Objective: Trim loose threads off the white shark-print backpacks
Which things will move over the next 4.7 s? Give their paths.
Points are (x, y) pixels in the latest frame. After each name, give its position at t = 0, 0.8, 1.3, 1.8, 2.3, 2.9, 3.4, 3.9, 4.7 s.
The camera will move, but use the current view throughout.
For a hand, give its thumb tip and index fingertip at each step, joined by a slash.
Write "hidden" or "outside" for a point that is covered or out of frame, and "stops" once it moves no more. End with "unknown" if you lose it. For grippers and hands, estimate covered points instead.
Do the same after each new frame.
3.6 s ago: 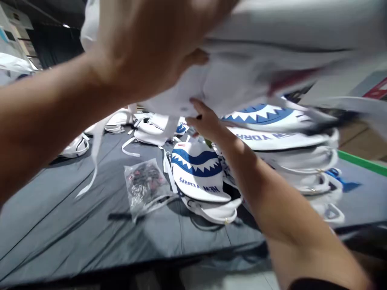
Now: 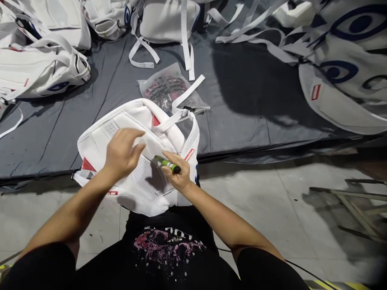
white shark-print backpack: (138, 157) (149, 168) (154, 156) (151, 151) (146, 148) (143, 146) stops
green thread-trimming pen: (167, 164) (178, 152) (185, 142) (211, 156) (207, 157) (203, 156) (202, 149) stops
left hand: (144, 144)/(146, 136) (173, 162)/(170, 160) (169, 127)/(159, 120) (181, 151)/(173, 140) (179, 155)/(178, 148) (177, 154)/(181, 154) (176, 155)/(181, 155) stops
right hand: (160, 165)/(157, 153) (167, 166)/(173, 156) (181, 150)/(179, 143) (198, 157)/(205, 148) (199, 150)/(200, 150) (189, 150)/(190, 152) (187, 144)/(189, 150) stops

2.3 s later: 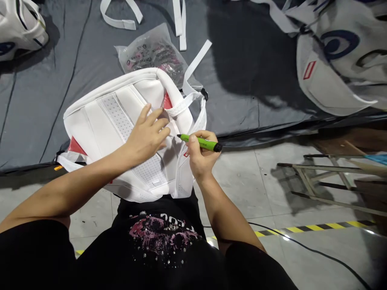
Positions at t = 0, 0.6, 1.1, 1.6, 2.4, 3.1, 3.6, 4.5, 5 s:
white shark-print backpack: (130, 135) (126, 133) (127, 131) (126, 130) (128, 132) (130, 137) (137, 144) (154, 163) (157, 158)
green thread-trimming pen: (200, 143) (195, 142) (194, 134) (193, 134) (194, 137) (195, 138) (202, 145) (168, 155) (168, 159)
left hand: (169, 142)/(167, 134) (167, 141)/(171, 140) (166, 141)/(171, 141) (167, 142)/(170, 143) (167, 141)/(168, 143) (167, 139)/(168, 139) (157, 133)/(147, 123) (148, 125)/(144, 80) (150, 139)/(163, 102)
right hand: (191, 136)/(192, 136) (180, 136)/(181, 137) (179, 129)/(180, 136) (179, 128)/(180, 135) (180, 129)/(181, 136) (179, 134)/(179, 137) (188, 140)/(186, 135) (157, 155)/(156, 147) (159, 156)/(157, 150)

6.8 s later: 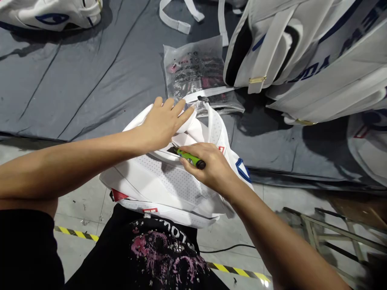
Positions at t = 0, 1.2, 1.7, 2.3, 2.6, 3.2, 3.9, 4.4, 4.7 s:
white shark-print backpack: (172, 169) (168, 168) (170, 166) (172, 167) (175, 168) (181, 171) (183, 171) (182, 170) (180, 169)
green thread-trimming pen: (189, 157) (187, 157) (183, 156) (181, 157) (185, 158) (172, 154) (172, 154) (164, 151) (163, 152)
left hand: (178, 138)/(194, 108) (184, 141)/(195, 109) (184, 138)/(192, 108) (173, 134)/(192, 109) (155, 146)/(183, 107) (153, 144)/(179, 108) (151, 139)/(178, 104) (145, 136)/(159, 95) (145, 136)/(158, 95)
right hand: (181, 159)/(176, 154) (179, 157)/(171, 152) (177, 156)/(170, 151) (176, 155)/(170, 151) (177, 156)/(172, 150) (165, 152)/(160, 143) (166, 153)/(161, 144) (156, 149)/(151, 141) (156, 149)/(153, 142)

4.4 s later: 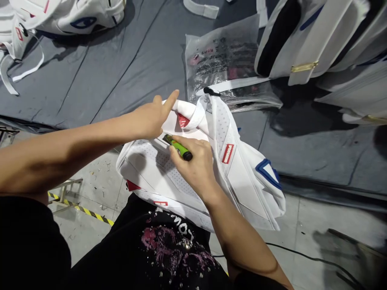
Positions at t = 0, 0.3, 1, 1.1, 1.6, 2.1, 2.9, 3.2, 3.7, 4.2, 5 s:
white shark-print backpack: (197, 169) (195, 168) (195, 167) (182, 177) (191, 161) (193, 151) (193, 159) (188, 163) (182, 174) (184, 182) (171, 199)
green thread-trimming pen: (178, 147) (178, 148) (179, 143) (166, 148) (170, 146) (240, 109) (239, 98) (246, 100) (259, 103) (277, 107) (239, 168)
small black and red tag: hidden hidden hidden hidden hidden hidden hidden hidden hidden (257, 106) (198, 155)
left hand: (160, 132)/(177, 88) (160, 131)/(176, 89) (157, 128)/(174, 93) (155, 127)/(171, 96) (151, 127)/(168, 99) (154, 127)/(171, 95) (155, 126)/(169, 96) (155, 125)/(170, 96) (157, 126)/(171, 94) (157, 128)/(172, 92) (185, 159)/(191, 159)
right hand: (170, 145)/(166, 136) (170, 145)/(168, 137) (168, 145)/(164, 140) (164, 147)/(160, 144) (171, 141)/(165, 141) (241, 116)/(233, 99) (234, 105)/(231, 105) (233, 105)/(229, 100) (245, 107)/(240, 104) (276, 110)/(268, 102) (214, 154)/(210, 157)

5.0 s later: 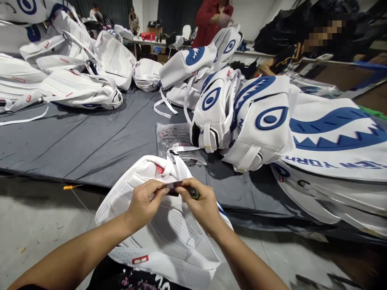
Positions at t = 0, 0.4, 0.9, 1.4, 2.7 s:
white shark-print backpack: (158, 222) (160, 220) (156, 221) (155, 219) (154, 214)
green thread-trimming pen: (192, 192) (173, 176) (151, 187) (144, 172) (146, 178)
small black and red tag: (172, 187) (161, 176) hidden hidden hidden
left hand: (166, 190)/(169, 190) (138, 183)/(130, 166) (136, 186)/(130, 171) stops
right hand: (180, 185)/(179, 188) (176, 178)/(166, 176) (156, 188)/(156, 190) (138, 177)/(141, 178) (145, 181)/(140, 179)

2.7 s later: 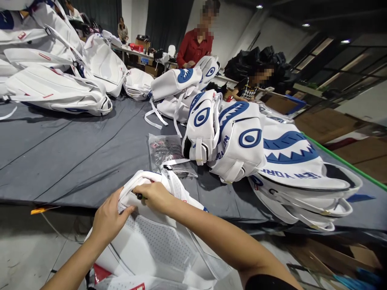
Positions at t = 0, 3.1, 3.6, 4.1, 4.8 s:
white shark-print backpack: (203, 126) (211, 123) (272, 87) (129, 230) (126, 226)
white shark-print backpack: (241, 141) (253, 135) (252, 151) stops
green thread-trimming pen: (140, 196) (244, 146) (263, 155) (198, 216) (142, 225)
left hand: (128, 204)/(122, 190) (208, 109)/(195, 100) (227, 59)/(220, 50) (58, 198)/(62, 191) (126, 211)/(136, 201)
right hand: (139, 200)/(134, 197) (249, 144)/(242, 144) (268, 158)/(260, 156) (184, 213)/(178, 201) (142, 236)/(135, 227)

